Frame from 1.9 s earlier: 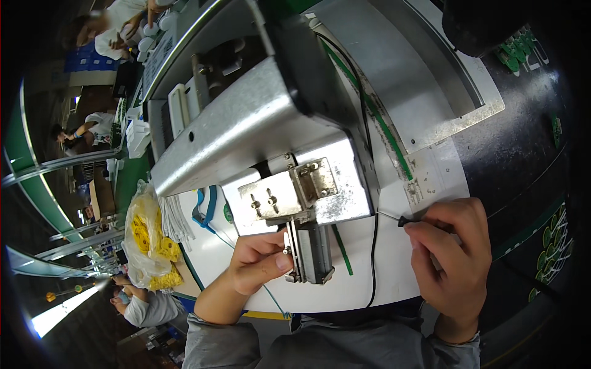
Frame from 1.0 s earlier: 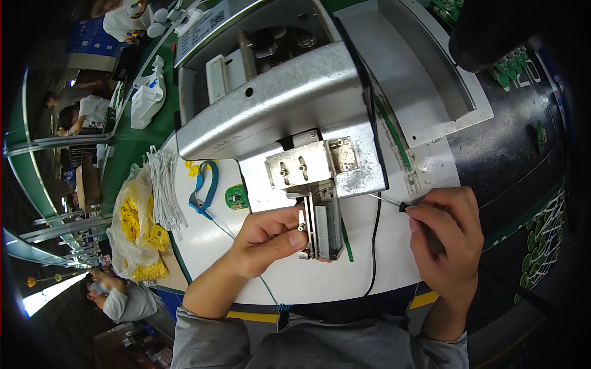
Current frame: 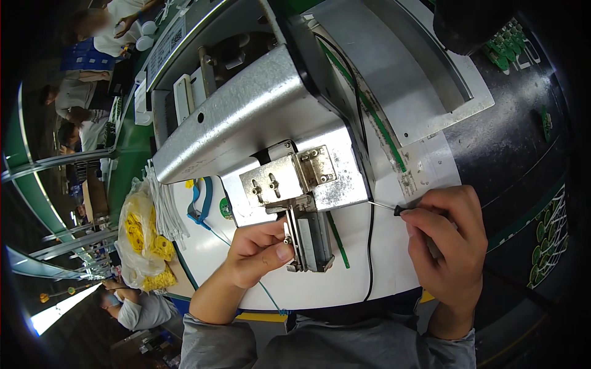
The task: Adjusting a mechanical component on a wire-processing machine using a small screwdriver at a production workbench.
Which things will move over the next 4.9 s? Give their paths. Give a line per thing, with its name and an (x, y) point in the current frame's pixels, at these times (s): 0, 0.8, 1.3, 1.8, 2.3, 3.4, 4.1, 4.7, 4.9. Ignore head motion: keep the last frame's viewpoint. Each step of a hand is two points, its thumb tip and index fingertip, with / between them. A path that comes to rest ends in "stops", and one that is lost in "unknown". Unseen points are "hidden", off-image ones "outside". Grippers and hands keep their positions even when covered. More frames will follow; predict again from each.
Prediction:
black-handled screwdriver: (399, 210) (414, 232) (457, 249) (430, 243) (422, 241) (415, 255) (420, 263) (420, 266) (445, 258)
left hand: (286, 253)/(311, 226) (294, 267)/(326, 242) (300, 271)/(334, 253) (308, 264)/(333, 239) (305, 263)/(330, 236) (300, 272)/(333, 244) (305, 271)/(334, 240) (300, 283)/(333, 254) (303, 282)/(336, 247)
right hand: (421, 229)/(417, 213) (431, 243)/(438, 230) (474, 248)/(480, 240) (450, 239)/(456, 228) (446, 233)/(450, 226) (438, 252)/(447, 231) (445, 268)/(448, 253) (445, 268)/(449, 261) (461, 262)/(464, 252)

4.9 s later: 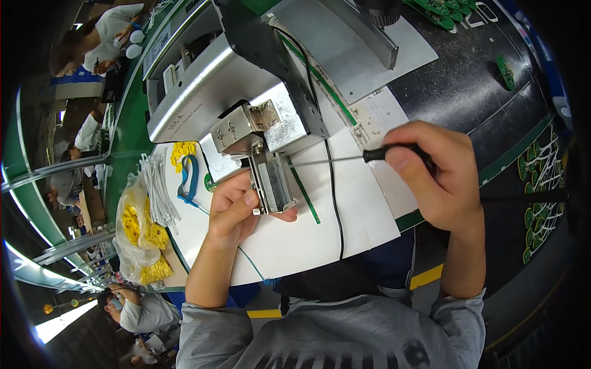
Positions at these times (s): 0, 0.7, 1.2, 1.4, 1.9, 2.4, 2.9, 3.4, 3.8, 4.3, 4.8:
black-handled screwdriver: (364, 157) (347, 173) (342, 177) (340, 173) (332, 173) (329, 176) (326, 173) (328, 187) (311, 192) (321, 192) (337, 187)
left hand: (249, 196)/(281, 175) (245, 194)/(278, 178) (244, 195)/(276, 177) (243, 195)/(276, 177) (238, 193)/(269, 180) (226, 189)/(260, 175) (226, 189)/(260, 168) (226, 190)/(260, 173) (214, 196)/(246, 177) (228, 194)/(256, 180) (244, 190)/(269, 168)
right hand: (383, 159)/(385, 151) (371, 173)/(376, 164) (367, 188)/(374, 154) (370, 180)/(377, 149) (354, 180)/(366, 160) (352, 179)/(357, 161) (348, 175)/(353, 157) (345, 194)/(356, 176) (325, 207)/(332, 175) (330, 204)/(338, 173) (343, 189)/(356, 171)

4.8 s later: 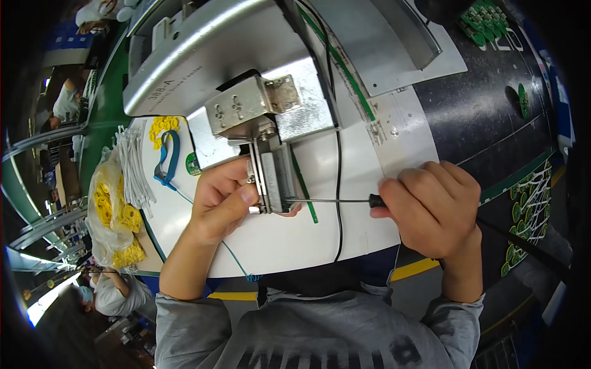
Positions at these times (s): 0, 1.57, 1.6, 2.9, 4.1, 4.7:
black-handled screwdriver: (369, 201) (254, 205) (254, 207) (160, 211) (176, 232) (182, 233)
left hand: (250, 193)/(279, 162) (163, 211)/(176, 219) (163, 211)/(176, 219) (154, 219)/(162, 230) (150, 194)/(171, 196) (153, 196)/(175, 196)
right hand: (376, 204)/(395, 186) (258, 205)/(250, 195) (258, 204)/(250, 196) (159, 208)/(174, 223) (169, 203)/(171, 182) (182, 210)/(175, 184)

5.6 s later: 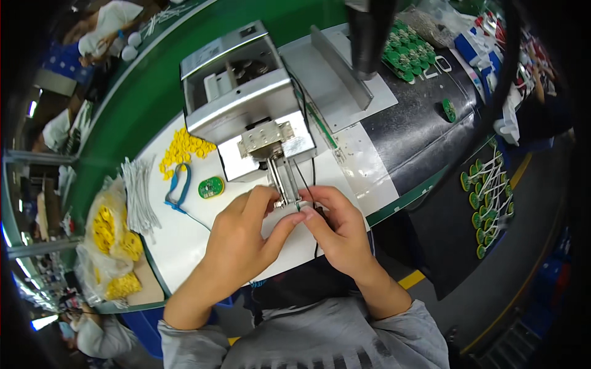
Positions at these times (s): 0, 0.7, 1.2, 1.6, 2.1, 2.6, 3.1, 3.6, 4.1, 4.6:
black-handled screwdriver: (315, 205) (364, 191) (338, 169) (300, 171) (290, 170) (291, 175) (310, 201) (336, 208) (325, 198) (320, 197)
black and silver feeder machine: (247, 104) (256, 104) (230, 117) (191, 127) (186, 130) (188, 127) (193, 123) stops
left hand: (296, 219)/(275, 200) (320, 160)/(300, 70) (264, 166)/(206, 97) (244, 163)/(192, 124) (236, 163)/(186, 128) (235, 170)/(182, 134) (235, 195)/(171, 141) (255, 205)/(171, 141) (247, 194)/(172, 135) (246, 192)/(171, 137)
right hand: (305, 214)/(303, 195) (371, 203)/(368, 191) (347, 176)/(346, 168) (307, 175)/(312, 172) (298, 174)/(301, 169) (301, 177)/(303, 175) (320, 199)/(319, 197) (348, 206)/(344, 206) (337, 197)/(335, 197) (334, 195)/(330, 196)

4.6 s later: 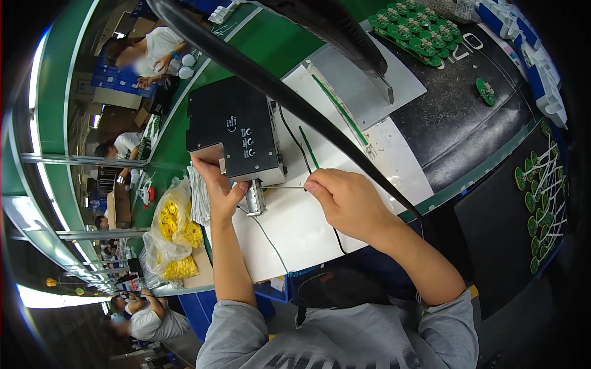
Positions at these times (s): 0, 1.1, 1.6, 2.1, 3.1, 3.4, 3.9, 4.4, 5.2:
black-handled screwdriver: (304, 187) (297, 181) (292, 180) (290, 185) (294, 187) (295, 187) (298, 192) stops
black and silver feeder machine: (234, 132) (233, 130) (231, 130) (232, 132) (233, 133) (236, 132) (240, 134) (248, 139) (251, 139)
left hand: (246, 183)/(195, 145) (244, 179)/(200, 148) (244, 179)/(198, 148) (243, 180)/(192, 150) (245, 180)/(197, 148) (246, 178)/(198, 150) (248, 178)/(201, 150) (256, 180)/(209, 151) (259, 180)/(212, 150)
right hand: (315, 186)/(317, 187) (304, 186)/(311, 178) (300, 187)/(305, 179) (294, 188)/(307, 199) unknown

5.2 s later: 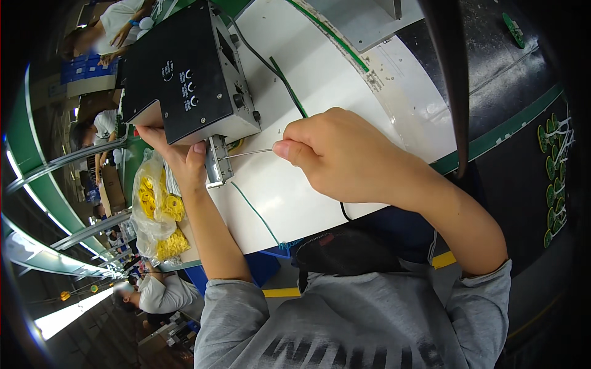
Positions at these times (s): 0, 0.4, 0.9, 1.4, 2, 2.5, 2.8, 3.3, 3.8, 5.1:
black-handled screwdriver: (274, 149) (281, 153) (281, 159) (294, 162) (298, 162) (301, 161) (225, 175) (190, 198) (192, 192) (270, 155)
black and silver feeder machine: (188, 78) (187, 78) (187, 78) (201, 81) (194, 92) (194, 73) (129, 79) (89, 174) (89, 163) (173, 72)
left hand: (203, 140)/(140, 110) (202, 139)/(139, 111) (202, 140)/(143, 109) (207, 140)/(148, 112) (188, 140)/(179, 123) (212, 140)/(152, 112) (158, 148)/(96, 114) (123, 192)/(78, 170) (125, 184)/(79, 161) (190, 136)/(127, 111)
right hand: (283, 149)/(308, 157) (289, 160)/(302, 157) (289, 168)/(304, 162) (305, 174)/(321, 169) (334, 175)/(330, 162) (311, 172)/(319, 168) (231, 193)/(239, 175) (193, 203)/(192, 199) (197, 197)/(189, 189) (299, 163)/(294, 156)

